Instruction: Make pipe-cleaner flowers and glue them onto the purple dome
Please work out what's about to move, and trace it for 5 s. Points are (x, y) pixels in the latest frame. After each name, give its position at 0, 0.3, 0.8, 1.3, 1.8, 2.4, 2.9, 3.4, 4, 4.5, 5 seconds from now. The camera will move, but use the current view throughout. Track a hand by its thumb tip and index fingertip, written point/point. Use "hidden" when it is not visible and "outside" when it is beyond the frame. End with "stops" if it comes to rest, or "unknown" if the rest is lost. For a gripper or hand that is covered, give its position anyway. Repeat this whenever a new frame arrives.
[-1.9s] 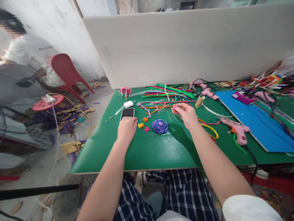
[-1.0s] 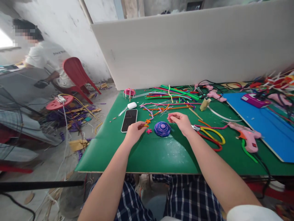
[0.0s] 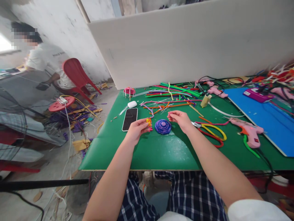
light pink pipe-cleaner flower: (170, 116) (171, 116) (170, 117) (171, 117) (172, 118) (171, 117) (170, 117) (170, 117) (176, 118) (176, 115) (172, 115)
right hand: (169, 115)/(169, 114) (171, 113)/(171, 113) (170, 115)/(169, 114) (169, 115)/(170, 114) (170, 117)/(169, 115) (170, 115)/(170, 114) (169, 115)/(170, 114) (170, 114)/(171, 114) (172, 113)/(173, 113) (174, 111)/(176, 112) (170, 111)/(170, 113)

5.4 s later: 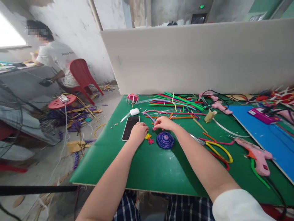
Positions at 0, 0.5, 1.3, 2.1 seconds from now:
right hand: (154, 128)/(154, 128) (155, 123)/(154, 124) (158, 119)/(157, 121) (185, 100)/(184, 99)

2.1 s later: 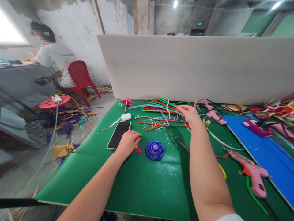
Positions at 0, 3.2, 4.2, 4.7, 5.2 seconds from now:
left hand: (141, 138)/(142, 136) (135, 137)/(140, 139) stops

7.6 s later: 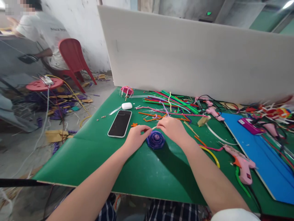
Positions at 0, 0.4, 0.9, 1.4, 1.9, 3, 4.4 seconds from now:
short pale pink pipe cleaner: (155, 128) (157, 132) (160, 133) (155, 134) (156, 134) stops
left hand: (152, 130)/(152, 132) (156, 133)/(155, 138) (159, 137)/(159, 139) (155, 135)/(154, 139) (155, 137)/(156, 137) (155, 134)/(154, 135) (156, 135)/(155, 137)
right hand: (158, 126)/(158, 128) (160, 130)/(160, 132) (162, 130)/(161, 131) (160, 134)/(157, 136) (159, 134)/(157, 136) (160, 132)/(158, 133) (160, 131)/(159, 132)

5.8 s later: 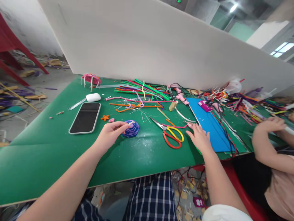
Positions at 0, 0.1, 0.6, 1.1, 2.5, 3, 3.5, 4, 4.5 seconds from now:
magenta pipe cleaner: (179, 127) (179, 127) (179, 127) (179, 127) (179, 127) (180, 127) (171, 125) (168, 130) (168, 130)
right hand: (188, 131)/(193, 124) (188, 131)/(193, 124) (186, 129)/(190, 122) (187, 129)/(189, 123) (187, 129)/(189, 123) (187, 119)/(186, 116) (174, 129)/(176, 127) (197, 136)/(206, 133) (198, 135)/(206, 130)

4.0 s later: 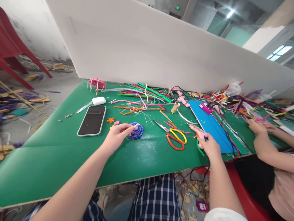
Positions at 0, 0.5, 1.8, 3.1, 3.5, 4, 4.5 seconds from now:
short pale pink pipe cleaner: (136, 125) (137, 125) (121, 116) (122, 126) stops
green pipe cleaner: (199, 148) (199, 148) hidden (133, 115) stops
left hand: (135, 128)/(135, 131) (136, 128)/(136, 131) (120, 119)/(120, 121) (119, 126)/(120, 132) (118, 124)/(118, 131) (120, 126)/(120, 132) (121, 126)/(121, 132)

